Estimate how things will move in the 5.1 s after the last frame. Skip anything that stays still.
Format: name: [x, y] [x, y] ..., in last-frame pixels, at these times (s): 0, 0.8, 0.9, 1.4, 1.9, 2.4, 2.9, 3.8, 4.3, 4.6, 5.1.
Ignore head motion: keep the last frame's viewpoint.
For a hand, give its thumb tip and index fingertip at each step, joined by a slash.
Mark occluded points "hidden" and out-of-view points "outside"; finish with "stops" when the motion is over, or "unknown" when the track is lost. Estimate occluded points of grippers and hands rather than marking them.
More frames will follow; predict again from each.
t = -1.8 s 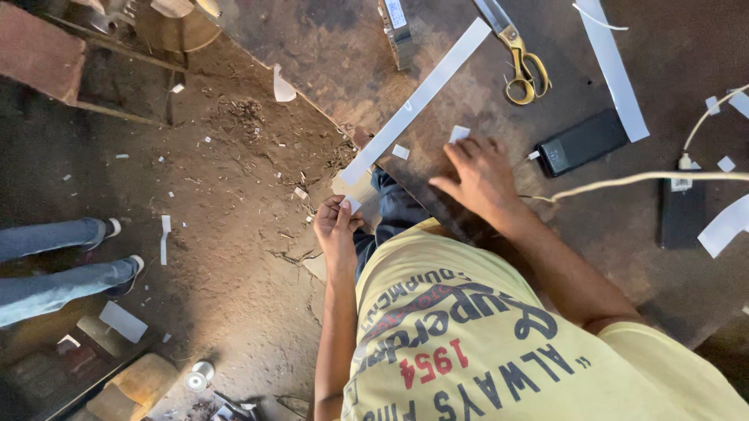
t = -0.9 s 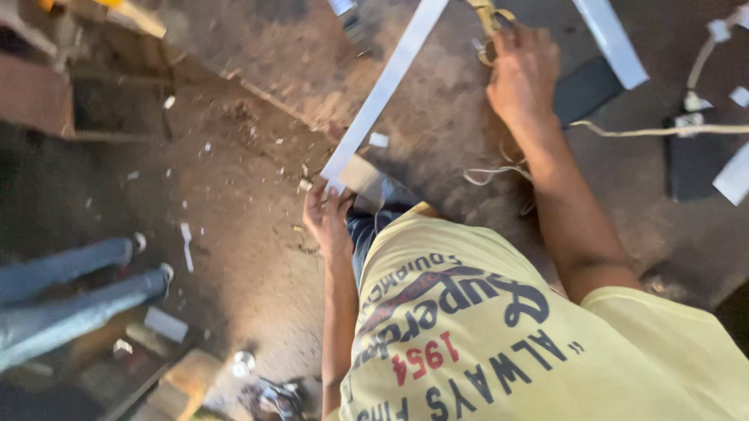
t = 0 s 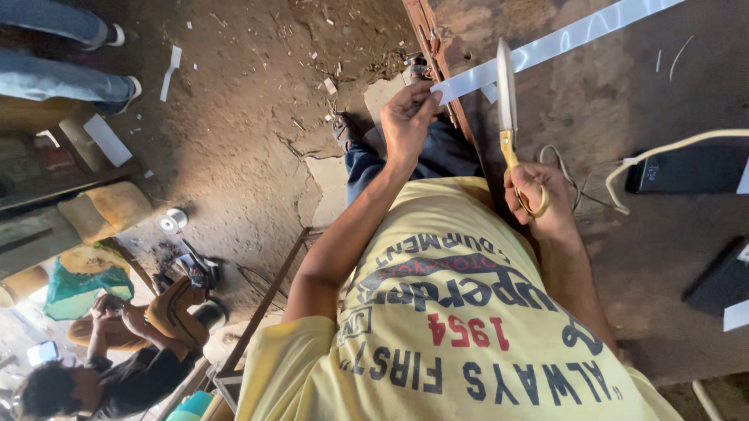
gold-handled scissors: [508, 138] [482, 163] [481, 162] [477, 164] [554, 105] [554, 141] stops
long white insulation strip: [559, 42] [528, 60] [528, 59] [525, 63] [576, 57] stops
small white insulation piece: [442, 92] [442, 98] [441, 97] [439, 100] [454, 104] [487, 42] outside hidden hidden hidden hidden
small white insulation piece: hidden hidden hidden hidden hidden [554, 95] [587, 25] [542, 24] [541, 30] hidden hidden
left hand: [437, 97]/[434, 86] [434, 99]/[432, 90] [435, 100]/[432, 90] [435, 101]/[433, 92] [446, 107]/[445, 89] [488, 53]/[480, 31] outside outside outside outside [538, 4]/outside
right hand: [520, 168]/[510, 187] [495, 188]/[493, 211] [491, 187]/[492, 211] [474, 198]/[488, 211] [531, 158]/[548, 144] [563, 97]/[566, 85] [585, 39]/[595, 24] [540, 37]/[548, 29] [545, 38]/[560, 24] [546, 32]/[567, 18] [550, 28]/[556, 13]

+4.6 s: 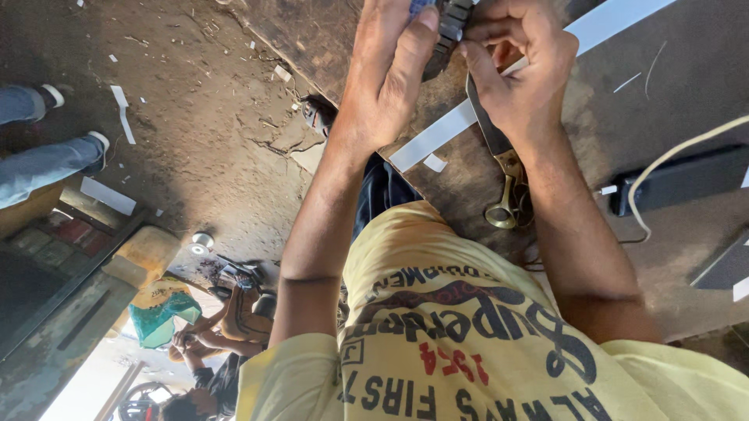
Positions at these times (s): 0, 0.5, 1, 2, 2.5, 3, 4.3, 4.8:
gold-handled scissors: [508, 161] [508, 161] [508, 161] [508, 161] [508, 161] [508, 161] [525, 158] [519, 165]
metal motor stator with label: [440, 26] [431, 15] [499, 39] [498, 37] outside [488, 24] stops
small white insulation piece: hidden hidden outside outside outside [400, 9] [393, 182] [380, 195]
left hand: [423, 23]/outside [427, 36]/outside [502, 117]/[421, 2] [512, 120]/[425, 5] [489, 97]/outside [438, 91]/[391, 30] [389, 184]/[381, 152] [379, 198]/[376, 178]
right hand: [468, 36]/[485, 20] [467, 37]/[465, 24] [494, 67]/[511, 45] [520, 44]/[538, 23] [499, 27]/outside [541, 81]/[560, 66] [525, 210]/[539, 193] [515, 45]/outside

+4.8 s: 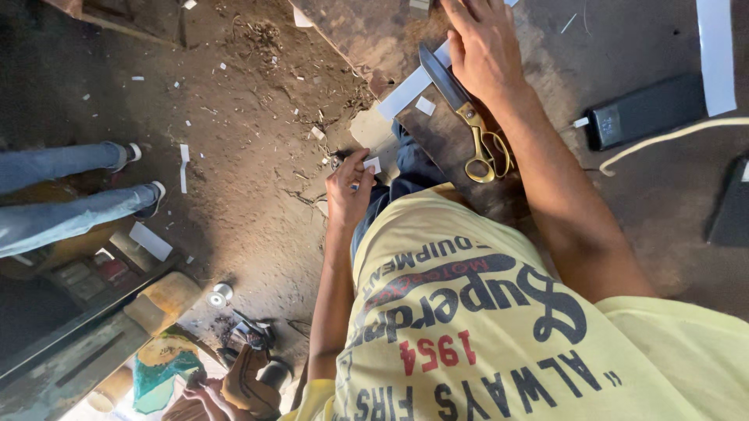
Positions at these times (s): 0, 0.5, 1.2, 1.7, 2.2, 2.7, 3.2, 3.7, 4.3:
gold-handled scissors: [468, 113] [468, 113] [468, 113] [459, 123] [433, 159] [438, 161] [431, 174] [431, 179] [434, 162]
long white insulation strip: [421, 77] [421, 77] [421, 77] [363, 104] [369, 106] [383, 106] [381, 105] [386, 104] [473, 103]
small white insulation piece: [371, 166] [374, 165] [366, 153] [364, 120] [370, 118] [373, 121] [373, 120] [373, 122] [506, 130]
left hand: [370, 169]/[367, 151] [371, 167]/[368, 150] [364, 152]/[364, 142] [371, 117]/[367, 104] [375, 115]/[371, 106] [376, 117]/[373, 109] [376, 119]/[373, 110] [378, 122]/[374, 114] [470, 108]/[464, 91]
right hand: [458, 35]/outside [456, 30]/outside [473, 114]/[475, 105] [466, 164]/[483, 165] [444, 186]/[456, 198] [457, 187]/[462, 199] [450, 194]/[457, 209] [436, 205]/[451, 212] [444, 204]/[458, 209]

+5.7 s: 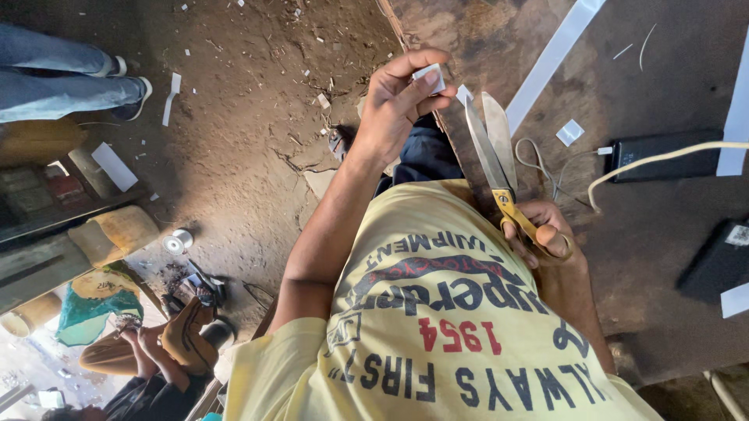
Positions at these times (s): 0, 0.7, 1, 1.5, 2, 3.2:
gold-handled scissors: [503, 199] [499, 203] [497, 203] [494, 203] [492, 201] [486, 199]
small white insulation piece: [429, 80] [446, 89] [449, 90] [446, 95] [448, 111] [442, 115]
left hand: [432, 77]/[440, 57] [442, 80]/[458, 66] [441, 79]/[458, 67] [455, 100]/[460, 79] [457, 122]/[463, 103] [461, 125]/[464, 109]
right hand: [556, 235]/[510, 234] [555, 237]/[509, 237] [553, 242]/[508, 238] [548, 239]/[505, 238] [552, 239]/[505, 237] [505, 241]/[499, 237]

